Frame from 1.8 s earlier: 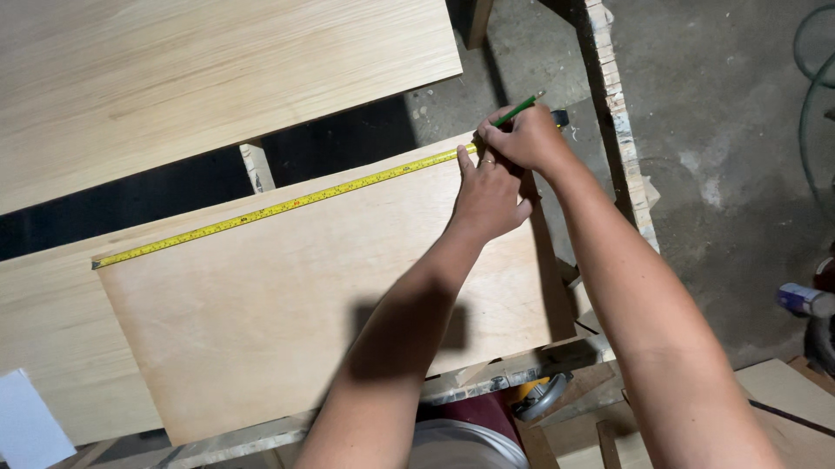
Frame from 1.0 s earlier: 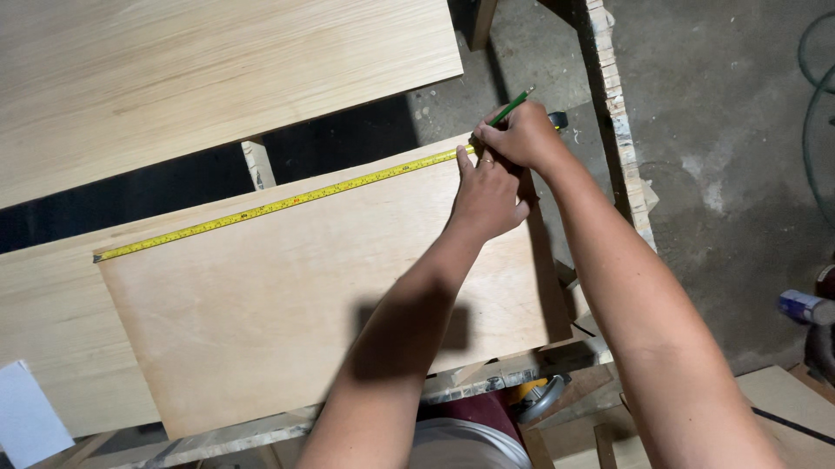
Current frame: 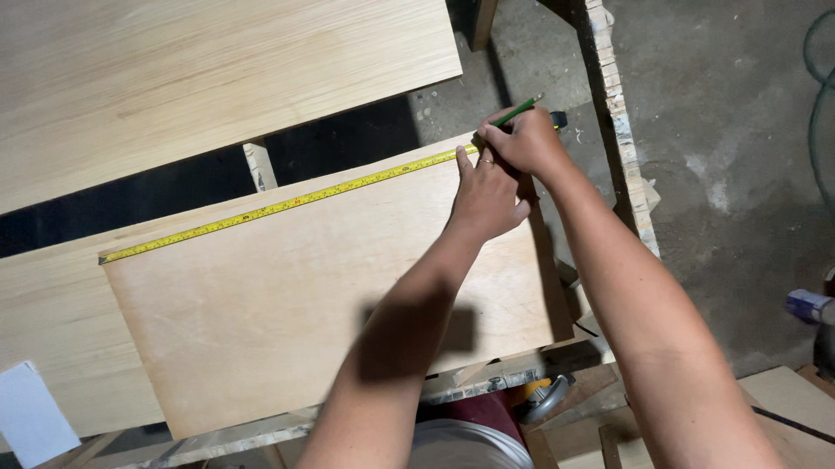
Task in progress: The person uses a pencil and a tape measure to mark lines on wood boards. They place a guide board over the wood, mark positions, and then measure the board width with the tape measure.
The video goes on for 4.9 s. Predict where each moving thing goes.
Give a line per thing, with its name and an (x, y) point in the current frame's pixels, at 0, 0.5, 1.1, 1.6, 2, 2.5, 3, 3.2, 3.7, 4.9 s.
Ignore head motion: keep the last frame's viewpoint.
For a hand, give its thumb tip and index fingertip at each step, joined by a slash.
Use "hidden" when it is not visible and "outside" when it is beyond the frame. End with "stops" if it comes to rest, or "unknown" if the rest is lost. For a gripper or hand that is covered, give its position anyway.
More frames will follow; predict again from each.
green pencil: (514, 112) (509, 115) (522, 120) (554, 129) (553, 164) (431, 355) (400, 443) outside outside outside
yellow and black tape measure: (557, 121) (555, 122) (555, 121) (535, 123) (524, 178) (397, 402) outside outside outside outside
left hand: (522, 210)/(521, 158) (522, 210)/(522, 157) (519, 213)/(513, 166) (430, 164)/(423, 153) (284, 242)/(291, 246) (327, 421)/(328, 436) (360, 418)/(369, 391) (370, 454)/(382, 463) outside (206, 468)/(204, 429)
right hand: (483, 136)/(479, 130) (478, 140)/(474, 136) (493, 117)/(490, 110) (525, 142)/(526, 113) (522, 178)/(520, 151) (405, 371)/(395, 361) (363, 452)/(371, 427) outside outside outside

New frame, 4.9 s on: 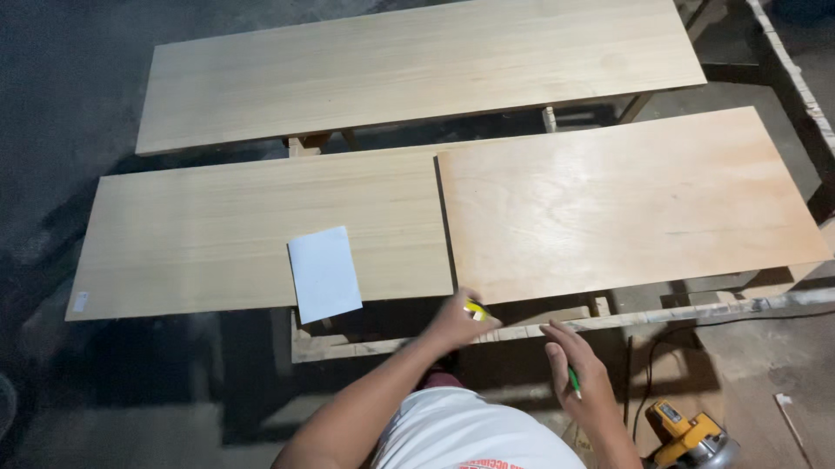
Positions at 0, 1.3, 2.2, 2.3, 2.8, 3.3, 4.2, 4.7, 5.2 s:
green pencil: (573, 378) hidden outside outside outside outside outside outside outside
yellow and black tape measure: (475, 310) (353, 244) stops
T-shaped wooden guide board with brace: outside outside outside outside outside outside outside (739, 279) (696, 239)
left hand: (497, 328)/(481, 306) (542, 429)/(546, 414) outside outside outside outside outside outside/(773, 297) (734, 100)/(697, 105)
right hand: (556, 355)/(545, 335) (621, 429)/(611, 410) outside outside outside outside outside outside outside

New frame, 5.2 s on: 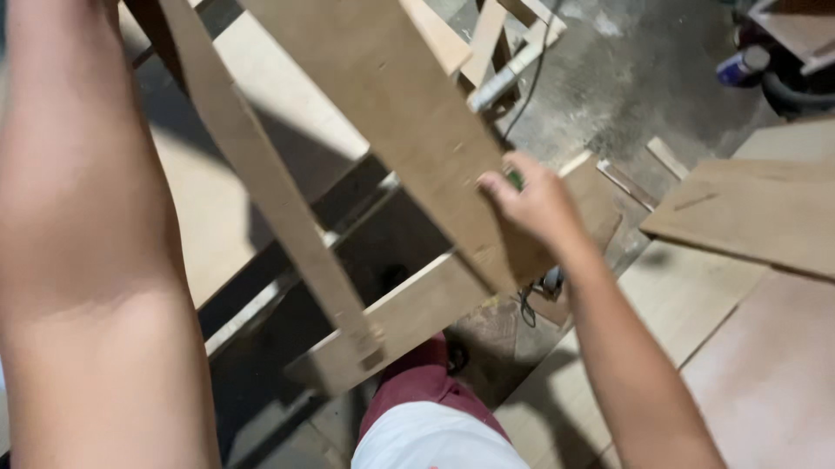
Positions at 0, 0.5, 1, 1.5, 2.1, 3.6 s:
green pencil: (514, 177) (470, 147) (463, 145) (452, 131) (460, 137) (463, 138)
T-shaped wooden guide board with brace: (385, 111) (340, 52) (330, 49) (336, 51) (341, 52) (349, 55)
left hand: outside outside outside/(249, 24) outside/(251, 15) (280, 1)/(248, 11) (294, 3)/(249, 8)
right hand: (483, 190)/(502, 173) (447, 158)/(466, 155) (442, 151)/(456, 157) (437, 139)/(440, 137) (444, 146)/(446, 134) (443, 148)/(440, 137)

